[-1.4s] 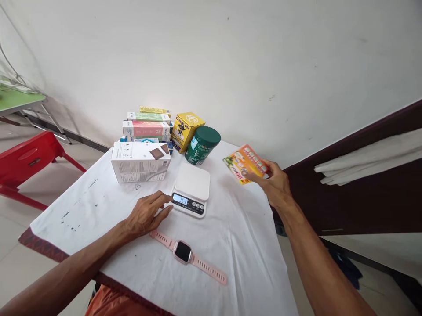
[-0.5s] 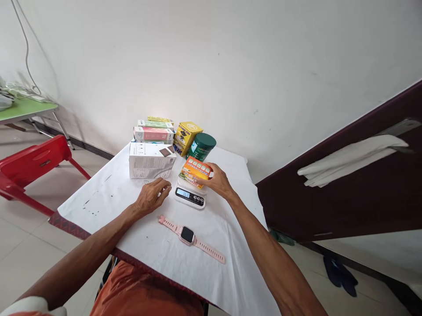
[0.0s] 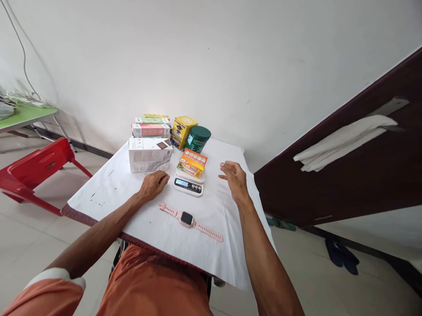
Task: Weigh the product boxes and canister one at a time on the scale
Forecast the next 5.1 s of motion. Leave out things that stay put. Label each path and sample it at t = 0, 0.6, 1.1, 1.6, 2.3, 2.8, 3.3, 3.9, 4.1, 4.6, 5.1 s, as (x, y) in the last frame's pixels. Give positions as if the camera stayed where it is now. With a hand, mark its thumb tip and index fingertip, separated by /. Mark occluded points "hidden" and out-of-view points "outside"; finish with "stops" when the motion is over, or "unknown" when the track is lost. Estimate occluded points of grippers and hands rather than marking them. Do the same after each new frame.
orange packet box: (192, 163) (192, 163) (192, 163) (192, 163) (193, 163) (142, 187) stops
large white product box: (150, 154) (150, 154) (150, 154) (150, 154) (150, 154) (150, 154) (150, 154) (152, 145) (183, 141) (198, 159) (200, 159)
left hand: (168, 177)/(166, 182) (169, 175)/(163, 183) (169, 176)/(163, 184) (169, 178)/(164, 185) (122, 148)/(129, 151) (95, 144)/(107, 151) (122, 147)/(128, 155) (117, 148)/(124, 154) (119, 148)/(126, 154) (123, 151)/(129, 156) (130, 150)/(133, 157)
right hand: (220, 164)/(223, 162) (221, 187)/(220, 189) (221, 188)/(220, 190) (210, 173)/(218, 166) (186, 170)/(198, 153) (139, 201)/(142, 174) (158, 161)/(159, 139) (160, 153)/(162, 133) (189, 148)/(196, 129) (202, 160)/(210, 148) (231, 162)/(232, 159)

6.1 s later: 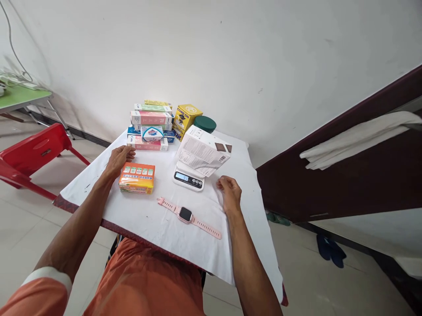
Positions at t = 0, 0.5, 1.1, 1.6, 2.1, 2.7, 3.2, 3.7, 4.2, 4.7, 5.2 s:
orange packet box: (137, 177) (137, 177) (137, 177) (137, 177) (137, 177) (143, 178) (148, 168) (150, 156) (144, 154) stops
large white product box: (202, 152) (203, 151) (255, 151) (238, 142) (240, 138) stops
green canister: (204, 124) (204, 124) (204, 124) (204, 124) (204, 124) (201, 133) (211, 133) (202, 148) stops
left hand: (133, 145)/(135, 152) (133, 145)/(134, 151) (135, 146)/(134, 152) (134, 146)/(134, 152) (133, 147)/(134, 152) (148, 194)/(150, 159) (149, 179)/(149, 158) (152, 167)/(152, 146) (174, 160)/(179, 152) (166, 169)/(175, 161) (165, 168)/(175, 160)
right hand: (221, 176)/(222, 178) (207, 163)/(211, 153) (249, 162)/(261, 163) (236, 151)/(246, 149) (219, 140)/(238, 133) (194, 129)/(215, 121) (207, 129)/(229, 115) (196, 147)/(217, 132) (209, 150)/(226, 138) (223, 176)/(223, 178) (212, 169)/(226, 162)

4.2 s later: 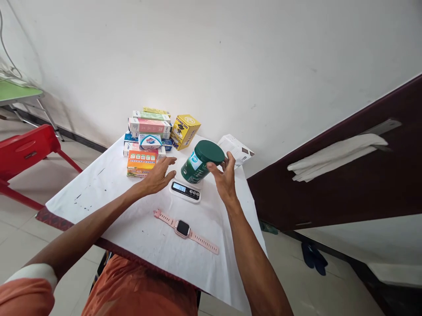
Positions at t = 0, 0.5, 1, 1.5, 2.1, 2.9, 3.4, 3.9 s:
green canister: (201, 162) (201, 162) (201, 162) (205, 158) (219, 150) (220, 147) stops
left hand: (173, 171)/(177, 162) (163, 178)/(173, 170) (163, 178)/(172, 169) (164, 177)/(173, 169) (166, 178)/(173, 169) stops
right hand: (209, 162)/(224, 150) (221, 188)/(220, 189) (210, 181)/(224, 173) (195, 161)/(212, 155) (208, 152)/(226, 150) (208, 152)/(228, 149) unknown

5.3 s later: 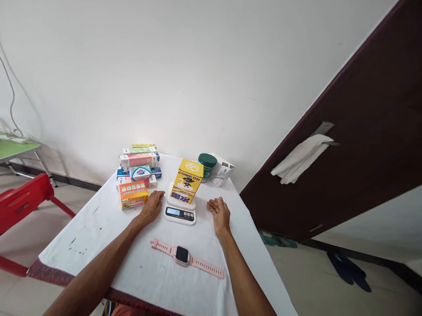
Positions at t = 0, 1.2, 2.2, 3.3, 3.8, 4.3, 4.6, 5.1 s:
orange packet box: (134, 195) (134, 195) (134, 195) (132, 193) (130, 193) (161, 180) (182, 186) (183, 189)
yellow COME ON box: (187, 182) (187, 180) (224, 181) stops
right hand: (220, 196)/(214, 199) (187, 188)/(195, 167) (217, 183)/(233, 181) (122, 198)/(146, 182) (125, 201)/(134, 185) (152, 188)/(173, 168) (172, 189)/(191, 178) (176, 186)/(196, 179)

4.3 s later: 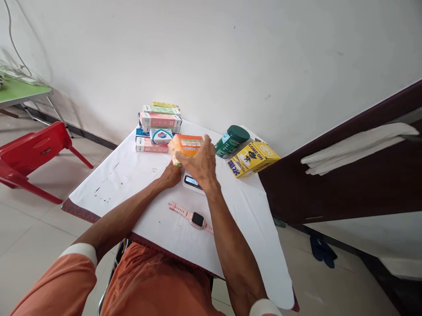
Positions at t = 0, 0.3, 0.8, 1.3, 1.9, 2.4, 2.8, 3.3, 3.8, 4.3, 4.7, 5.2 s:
orange packet box: (187, 147) (205, 156) (205, 159) (205, 159) (205, 159) (203, 157) (234, 164) (245, 184) (251, 185) stops
left hand: (181, 169)/(187, 166) (177, 170)/(186, 166) (177, 171)/(186, 166) (176, 170)/(185, 165) (176, 169)/(185, 164) (177, 169)/(185, 163) (177, 170)/(185, 164) (174, 170)/(185, 163) (175, 169)/(185, 159) (174, 169)/(182, 158) (165, 144)/(165, 134) (164, 143)/(159, 132)
right hand: (177, 153)/(203, 134) (196, 158)/(218, 149) (201, 155)/(223, 151) (241, 178)/(234, 180) (216, 166)/(232, 151) (196, 168)/(197, 147) (224, 172)/(231, 153) (234, 187)/(239, 171) (229, 165)/(221, 169) (220, 163)/(211, 168) (222, 171)/(217, 173) (229, 175)/(219, 179)

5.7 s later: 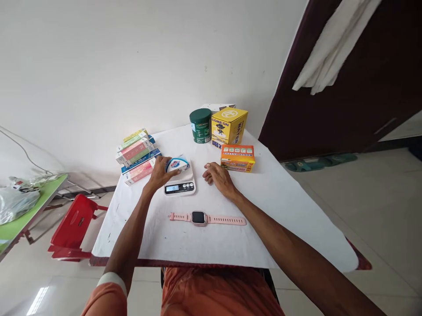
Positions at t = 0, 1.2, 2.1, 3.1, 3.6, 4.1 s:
white and blue soap box: (178, 165) (178, 168) (196, 143) (204, 149) stops
pink toothpaste box: (133, 152) (133, 152) (133, 152) (133, 152) (137, 152) (167, 163)
left hand: (177, 170)/(172, 159) (151, 168)/(150, 167) (195, 151)/(194, 140) (141, 151)/(128, 142) (135, 159)/(123, 155) (160, 172)/(152, 166)

